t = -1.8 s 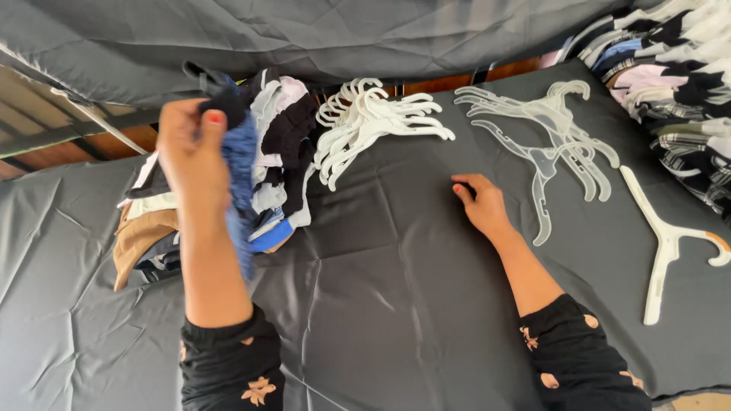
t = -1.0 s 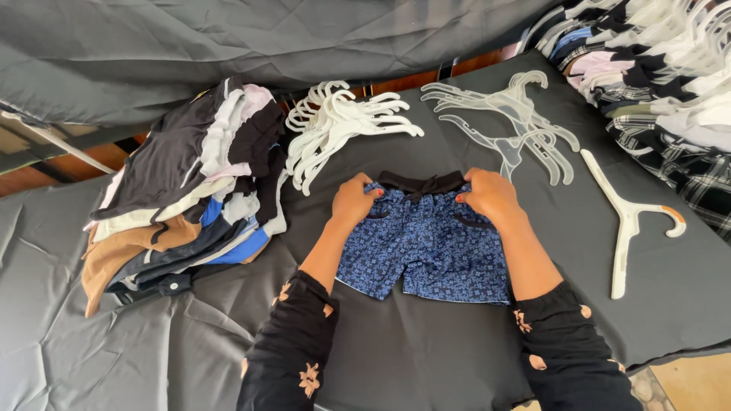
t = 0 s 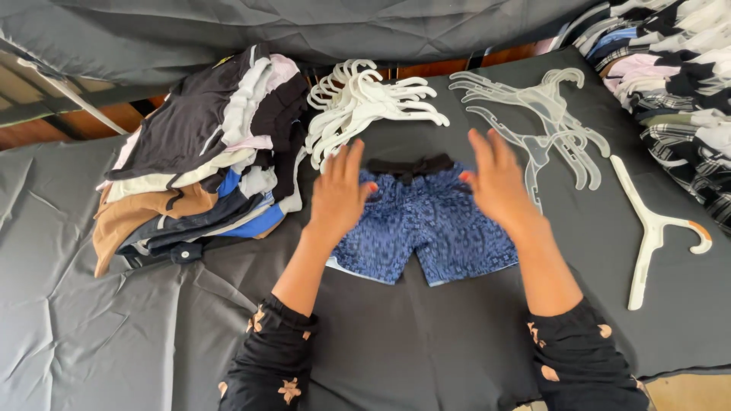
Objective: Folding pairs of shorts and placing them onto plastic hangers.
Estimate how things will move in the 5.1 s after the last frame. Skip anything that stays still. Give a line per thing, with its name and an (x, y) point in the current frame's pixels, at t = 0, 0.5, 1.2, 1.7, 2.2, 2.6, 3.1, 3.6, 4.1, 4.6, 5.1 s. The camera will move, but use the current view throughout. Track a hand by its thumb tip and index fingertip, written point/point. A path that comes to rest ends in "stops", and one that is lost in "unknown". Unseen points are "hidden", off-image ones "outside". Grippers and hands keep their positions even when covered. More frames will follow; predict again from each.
blue patterned shorts with black waistband: (417, 221) (420, 214) (415, 219) (413, 219) (422, 212) (419, 214) (423, 219) (440, 224) (416, 229) (402, 225) (405, 236)
left hand: (374, 186)/(359, 143) (404, 228)/(407, 193) (396, 241)/(391, 212) (383, 233)/(357, 205) (409, 229)/(409, 195) (404, 228)/(393, 199) (418, 255)/(418, 217) (426, 248)/(428, 215) (364, 194)/(387, 203) (379, 220)/(381, 203) (378, 221)/(381, 204)
right hand: (465, 176)/(475, 132) (436, 212)/(434, 185) (431, 240)/(425, 211) (457, 216)/(477, 192) (435, 204)/(435, 178) (440, 208)/(454, 183) (472, 206)/(490, 178) (522, 180)/(521, 181) (451, 206)/(442, 168) (387, 270)/(380, 261) (440, 264)/(444, 269)

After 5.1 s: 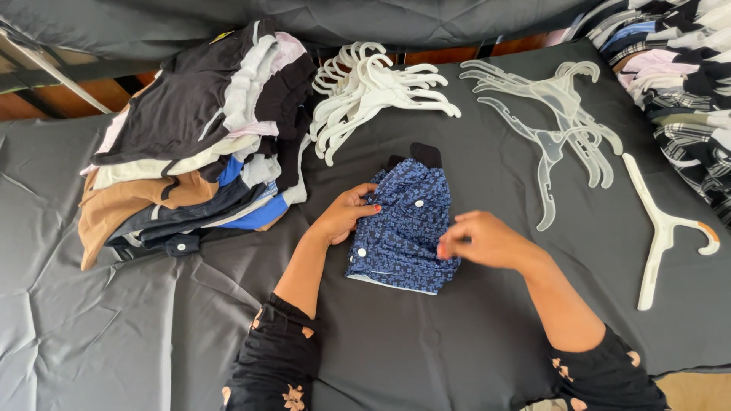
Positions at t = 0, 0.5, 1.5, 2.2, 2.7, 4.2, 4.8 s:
blue patterned shorts with black waistband: (405, 224) (396, 223) (418, 222) (413, 219) (414, 218) (423, 213) (421, 222)
left hand: (378, 208)/(380, 190) (379, 217)/(371, 170) (408, 218)/(400, 178) (402, 240)/(392, 189) (412, 231)/(408, 194) (378, 182)/(390, 169) (431, 256)/(414, 198)
right hand: (442, 252)/(446, 257) (393, 230)/(395, 192) (447, 241)/(442, 243) (422, 214)/(435, 184) (417, 224)/(437, 189) (449, 214)/(442, 189) (413, 229)/(415, 187)

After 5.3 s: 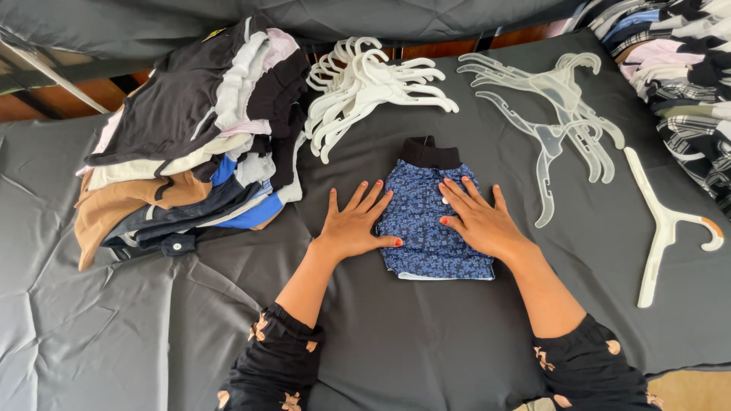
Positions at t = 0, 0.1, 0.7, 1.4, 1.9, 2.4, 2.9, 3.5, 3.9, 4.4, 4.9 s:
blue patterned shorts with black waistband: (429, 215) (430, 213) (431, 207) (439, 211) (423, 203) (410, 208) (415, 207) (421, 213) (421, 224) stops
left hand: (403, 243)/(391, 193) (404, 241)/(390, 191) (428, 260)/(412, 201) (423, 224)/(419, 201) (410, 200)/(406, 194) (356, 178)/(353, 168) (407, 226)/(398, 180) (405, 238)/(399, 200) (397, 193)/(397, 186) (399, 180)/(400, 178) (385, 175)/(386, 175)
right hand: (440, 216)/(442, 187) (450, 213)/(444, 184) (424, 232)/(420, 200) (469, 190)/(480, 188) (421, 222)/(407, 202) (430, 219)/(427, 202) (420, 218)/(421, 183) (449, 211)/(457, 183) (452, 185)/(453, 180) (428, 158)/(411, 157) (430, 159)/(434, 157)

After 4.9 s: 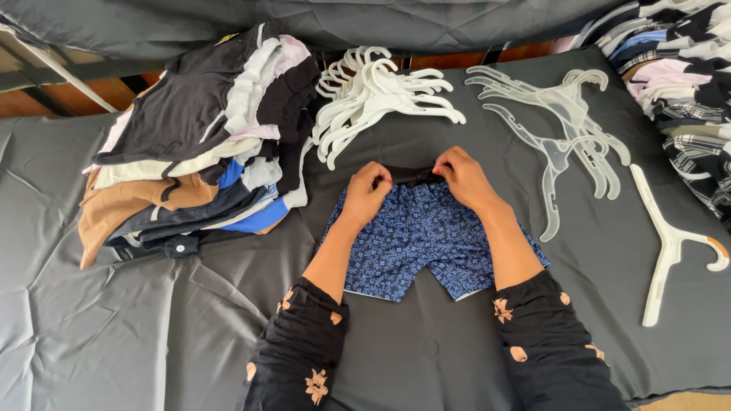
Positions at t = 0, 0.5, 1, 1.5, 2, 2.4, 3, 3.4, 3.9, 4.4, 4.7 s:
left hand: (389, 183)/(390, 184) (361, 166)/(361, 167) (400, 189)/(410, 172) (397, 193)/(402, 185) (375, 164)/(384, 169) (326, 149)/(351, 151) (351, 136)/(379, 142) (443, 222)/(449, 195) (413, 206)/(432, 195) (401, 199)/(396, 168) (402, 200)/(386, 161)
right hand: (434, 169)/(437, 167) (477, 145)/(473, 148) (434, 183)/(427, 165) (434, 193)/(431, 182) (456, 153)/(445, 177) (490, 136)/(465, 151) (458, 174)/(458, 159) (451, 241)/(435, 229) (456, 208)/(444, 210) (417, 189)/(424, 159) (423, 187)/(445, 154)

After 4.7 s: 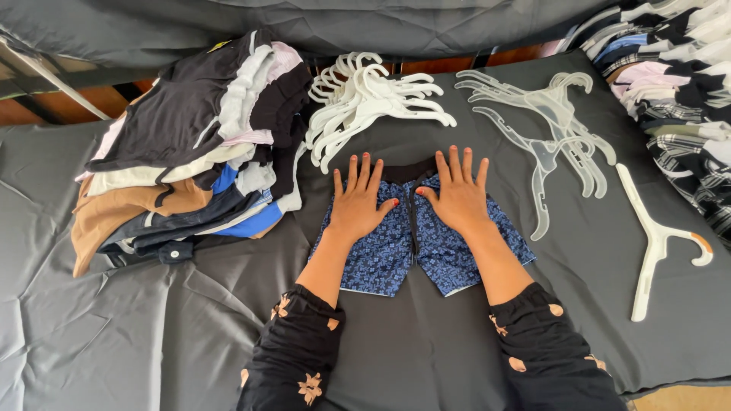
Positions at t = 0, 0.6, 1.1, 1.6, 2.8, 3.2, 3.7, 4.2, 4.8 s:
left hand: (397, 199)/(380, 161) (395, 195)/(385, 161) (387, 187)/(399, 172) (399, 180)/(400, 177) (397, 185)/(395, 161) (390, 184)/(396, 164) (389, 183)/(400, 173) stops
right hand: (417, 186)/(439, 153) (425, 180)/(439, 151) (414, 191)/(409, 181) (401, 197)/(413, 189) (426, 168)/(423, 160) (423, 179)/(418, 172) (423, 193)/(419, 188) (412, 180)/(409, 170) (414, 181)/(417, 182)

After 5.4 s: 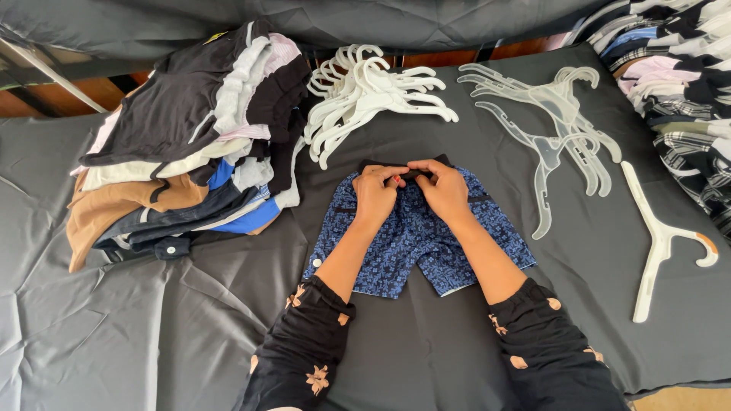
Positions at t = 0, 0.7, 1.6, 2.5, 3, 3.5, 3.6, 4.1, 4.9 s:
left hand: (395, 179)/(406, 171) (390, 176)/(404, 170) (381, 178)/(384, 178) (385, 156)/(383, 167) (397, 163)/(399, 171) (393, 168)/(393, 179) (392, 167)/(393, 176) (394, 164)/(396, 171) (397, 172)/(398, 168)
right hand: (420, 178)/(409, 166) (445, 154)/(443, 147) (432, 173)/(436, 169) (436, 167)/(434, 167) (429, 160)/(431, 167) (422, 168)/(419, 163) (421, 169)/(420, 163) (417, 165)/(415, 163) (415, 171)/(415, 164)

